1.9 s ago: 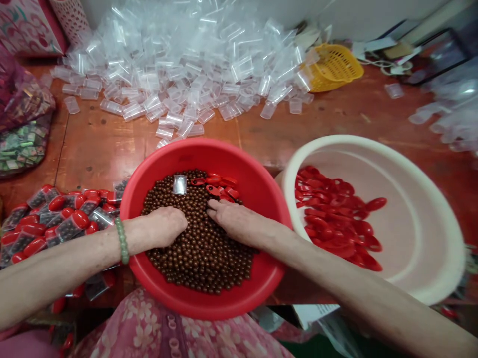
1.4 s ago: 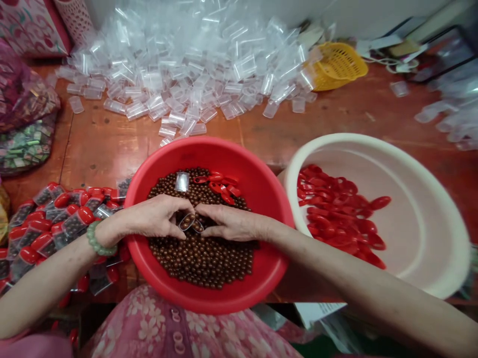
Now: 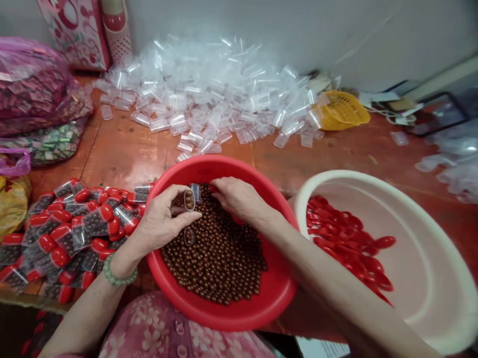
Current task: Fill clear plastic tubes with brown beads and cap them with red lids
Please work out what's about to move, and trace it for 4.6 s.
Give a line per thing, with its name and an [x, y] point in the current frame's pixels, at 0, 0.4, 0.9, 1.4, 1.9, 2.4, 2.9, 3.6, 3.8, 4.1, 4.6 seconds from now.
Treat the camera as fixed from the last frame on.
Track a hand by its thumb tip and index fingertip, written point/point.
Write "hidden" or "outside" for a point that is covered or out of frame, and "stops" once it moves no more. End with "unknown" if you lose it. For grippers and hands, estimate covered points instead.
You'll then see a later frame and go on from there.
clear plastic tube of brown beads: [184, 201] [196, 211] [190, 211] [190, 205] [195, 204] [196, 203] [189, 203] [189, 205] [191, 202] [188, 206] [187, 212]
red oval lid: hidden [230, 183] [208, 199] [216, 195] [215, 184] [210, 186] [198, 194] [209, 184] [208, 185] [196, 192] [196, 191]
left hand: [202, 216]/[196, 196] [215, 227]/[208, 208] [207, 227]/[205, 204] [204, 218]/[205, 203] [213, 220]/[214, 198] [209, 215]/[212, 205] [204, 214]/[208, 207] [186, 226]/[206, 198] [197, 216]/[206, 204] [199, 221]/[204, 209] [189, 238]/[207, 214]
right hand: [214, 193]/[211, 194] [229, 187]/[232, 177] [208, 205]/[199, 200] [210, 198]/[215, 191] [218, 184]/[224, 180] [213, 189]/[219, 181] [200, 197]/[203, 189] [212, 185]/[218, 180] [210, 187]/[214, 180] [198, 192]/[200, 185] [198, 191]/[200, 186]

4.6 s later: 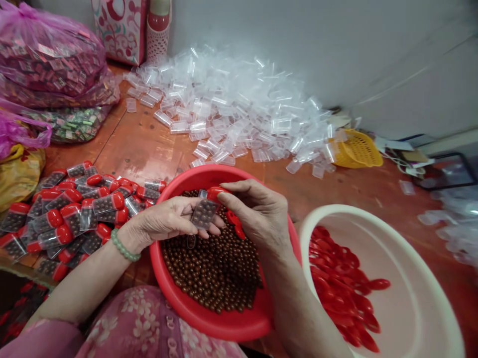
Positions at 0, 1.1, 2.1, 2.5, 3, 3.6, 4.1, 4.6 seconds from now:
clear plastic tube of brown beads: [204, 213] [204, 209] [207, 201] [205, 199] [206, 200] [201, 202] [200, 206] [200, 202]
red oval lid: [216, 194] [218, 196] [237, 189] [222, 192] [217, 190] [211, 195] [209, 189] [209, 187]
left hand: [203, 238]/[223, 218] [213, 222]/[221, 214] [213, 217]/[223, 204] [217, 214]/[227, 205] [216, 214]/[229, 204] [215, 216]/[221, 209] [211, 197]/[213, 212] [205, 188]/[210, 206]
right hand: [218, 195]/[221, 190] [219, 197]/[219, 191] [237, 191]/[244, 181] [222, 197]/[227, 186] [219, 193]/[223, 183] [215, 199]/[217, 191] [211, 190]/[214, 190] [189, 222]/[209, 184]

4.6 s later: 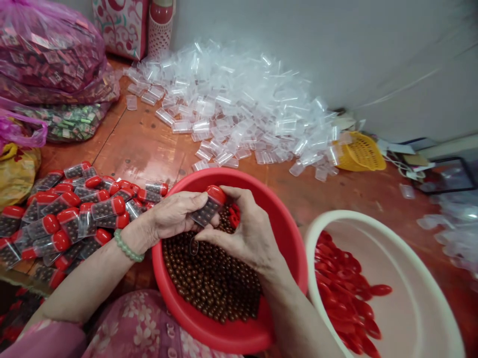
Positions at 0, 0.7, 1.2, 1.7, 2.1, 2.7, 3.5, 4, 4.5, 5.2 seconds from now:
clear plastic tube of brown beads: [206, 210] [198, 217] [198, 220] [199, 224] hidden hidden hidden hidden hidden hidden
clear plastic tube of brown beads: [194, 246] [194, 246] [194, 246] [194, 246] [194, 246] [197, 239] [201, 231] [208, 231] [207, 222] [195, 214]
red oval lid: [216, 194] [205, 201] [205, 203] [206, 208] hidden hidden hidden hidden hidden hidden
left hand: [212, 195]/[217, 214] [203, 179]/[216, 215] [205, 191]/[221, 210] [206, 196]/[209, 218] [166, 191]/[177, 190] [171, 224]/[174, 213] [198, 236]/[212, 212] [225, 239]/[232, 234] [224, 238]/[227, 220] [224, 222]/[219, 215]
right hand: [194, 231]/[215, 190] [186, 225]/[201, 196] [188, 227]/[201, 197] [186, 228]/[199, 199] [191, 228]/[192, 194] [195, 250]/[191, 239] [215, 237]/[214, 217] [255, 219]/[248, 216] [256, 223]/[249, 222] [214, 229]/[206, 222]

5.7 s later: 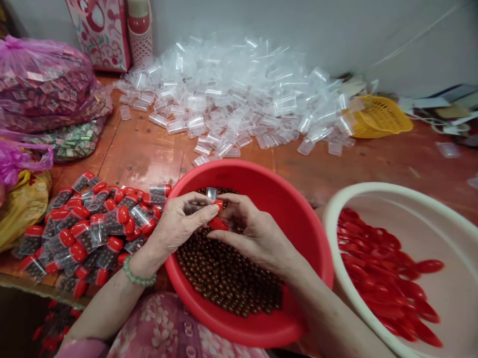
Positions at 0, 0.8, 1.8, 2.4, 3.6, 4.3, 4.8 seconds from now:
clear plastic tube of brown beads: [196, 209] [191, 210] [208, 202] [203, 201] [202, 209] [203, 206] [202, 212]
red oval lid: [218, 224] [228, 211] [231, 202] [226, 207] [213, 199] [216, 196] [210, 201]
left hand: [220, 208]/[216, 207] [193, 205]/[215, 198] [227, 210]/[226, 198] [218, 210]/[221, 198] [220, 220]/[222, 215] [223, 216]/[227, 209] [219, 220]/[220, 218]
right hand: [210, 232]/[209, 200] [220, 221]/[217, 195] [234, 209]/[226, 185] [220, 214]/[217, 199] [213, 205]/[201, 195] [219, 199]/[214, 185] [212, 205]/[207, 193]

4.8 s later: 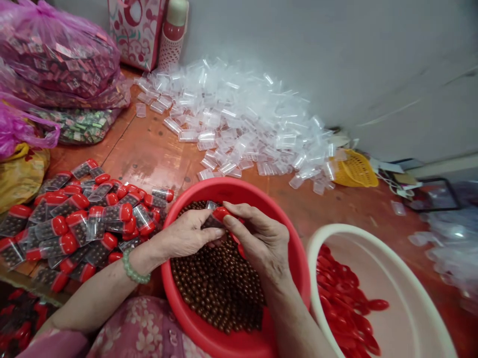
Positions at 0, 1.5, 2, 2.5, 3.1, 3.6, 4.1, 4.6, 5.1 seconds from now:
clear plastic tube of brown beads: [214, 223] [209, 241] hidden hidden hidden hidden hidden hidden hidden
clear plastic tube: hidden hidden [214, 210] [214, 209] [209, 214] [201, 258] [210, 242] [215, 229] [216, 227]
red oval lid: [221, 214] [214, 224] hidden hidden hidden hidden hidden hidden hidden
left hand: [227, 234]/[228, 232] [209, 206]/[221, 234] [150, 210]/[151, 196] [166, 222]/[169, 207] [192, 231]/[198, 232] [199, 250]/[203, 240] [220, 249]/[230, 244] [223, 239]/[230, 231] [224, 236]/[228, 228]
right hand: [223, 218]/[220, 206] [196, 248]/[207, 209] [223, 218]/[227, 195] [203, 212]/[205, 203] [206, 212]/[207, 210] [194, 249]/[194, 248] [203, 237]/[201, 243] [240, 231]/[239, 231] [240, 236]/[238, 233]

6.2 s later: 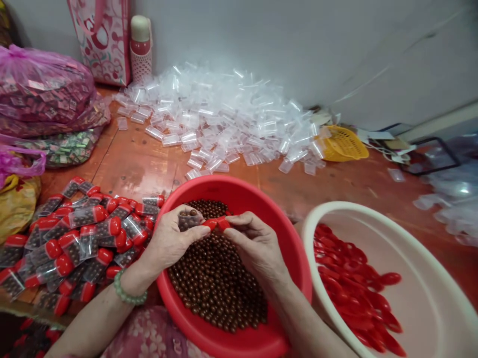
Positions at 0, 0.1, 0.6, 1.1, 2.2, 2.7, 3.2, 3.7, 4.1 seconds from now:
clear plastic tube: [190, 221] [190, 219] [192, 225] [204, 227] [211, 228] [206, 227] [204, 220] [208, 228] [205, 230]
red oval lid: [223, 224] [214, 221] [211, 227] [226, 218] [240, 212] [237, 218] [231, 219] [238, 213] [239, 215]
left hand: [212, 229]/[203, 221] [211, 227]/[203, 219] [215, 230]/[202, 232] [217, 242]/[221, 234] [222, 236]/[223, 222] [222, 237]/[222, 227] [216, 234]/[222, 223] [216, 239]/[223, 226] [217, 243]/[223, 231]
right hand: [222, 228]/[227, 224] [217, 228]/[220, 227] [204, 239]/[206, 214] [228, 221]/[215, 211] [242, 216]/[238, 203] [238, 219]/[238, 207] [233, 224]/[232, 210] [238, 219]/[239, 205] [241, 219]/[243, 204]

